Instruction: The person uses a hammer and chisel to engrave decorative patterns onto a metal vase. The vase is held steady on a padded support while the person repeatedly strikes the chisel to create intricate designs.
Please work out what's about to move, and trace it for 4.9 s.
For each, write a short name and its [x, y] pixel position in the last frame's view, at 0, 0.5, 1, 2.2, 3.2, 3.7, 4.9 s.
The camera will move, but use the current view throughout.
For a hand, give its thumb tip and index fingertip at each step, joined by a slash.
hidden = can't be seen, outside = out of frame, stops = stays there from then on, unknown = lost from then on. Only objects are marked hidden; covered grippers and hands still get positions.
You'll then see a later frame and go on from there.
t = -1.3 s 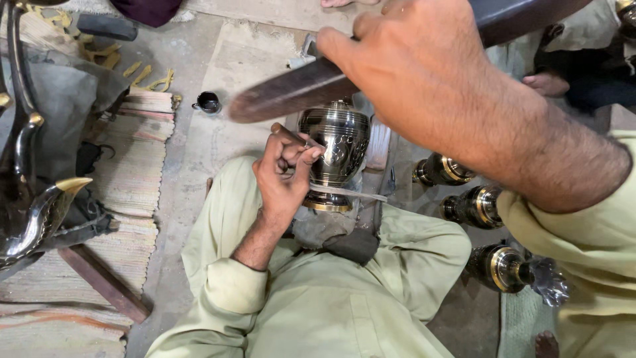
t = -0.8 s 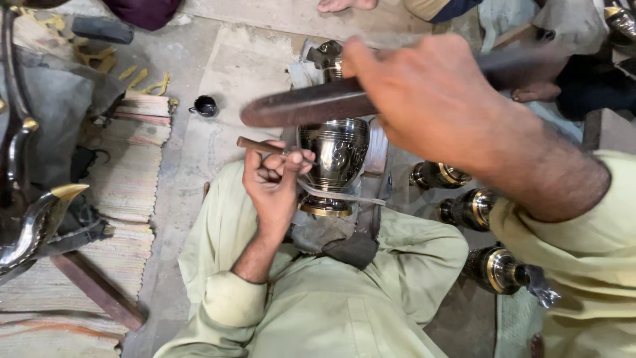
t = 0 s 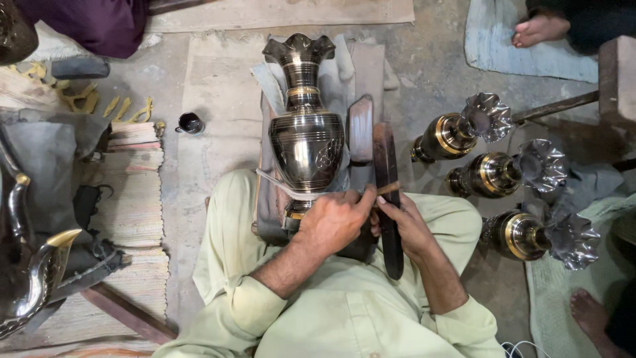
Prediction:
small chisel with brown handle: [382, 191] [318, 118] [368, 150] [312, 174] [326, 122] [373, 158] [329, 120]
dark wooden mallet stick: [389, 201] [388, 204] [433, 182] [352, 189] [399, 211] [410, 187] [426, 181]
left hand: [355, 215]/[369, 187] [323, 154]/[321, 131] [345, 161]/[361, 145] [333, 186]/[323, 175] [322, 152]/[326, 129] [348, 162]/[366, 148] [334, 144]/[332, 128]
right hand: [382, 201]/[377, 200] [376, 208]/[370, 194] [406, 202]/[422, 186] [342, 214]/[356, 200] [386, 219]/[382, 203] [399, 210]/[418, 194] [432, 205]/[441, 174]

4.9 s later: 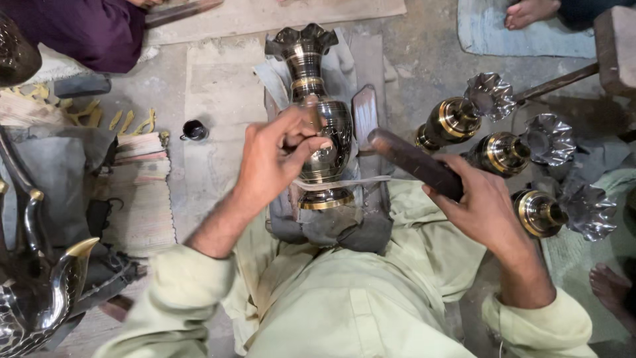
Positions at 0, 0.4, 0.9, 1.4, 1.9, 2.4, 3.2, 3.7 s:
small chisel with brown handle: [315, 117] [304, 135] [329, 131] [345, 135] [357, 143] [364, 150] [372, 134] [366, 147]
dark wooden mallet stick: [422, 166] [453, 95] [432, 107] [446, 122] [443, 138] [475, 147] [424, 171] [443, 161]
left hand: [323, 140]/[319, 124] [319, 147]/[304, 134] [324, 150]/[325, 128] [326, 153]/[335, 135] [330, 156]/[350, 140] [344, 160]/[357, 144] [351, 156]/[363, 133] [346, 158]/[355, 140]
right hand: [431, 189]/[437, 156] [430, 109]/[437, 79] [451, 124]/[452, 87] [469, 135]/[463, 101] [460, 162]/[461, 130] [454, 171]/[469, 152] [428, 189]/[438, 168] [447, 174]/[460, 150]

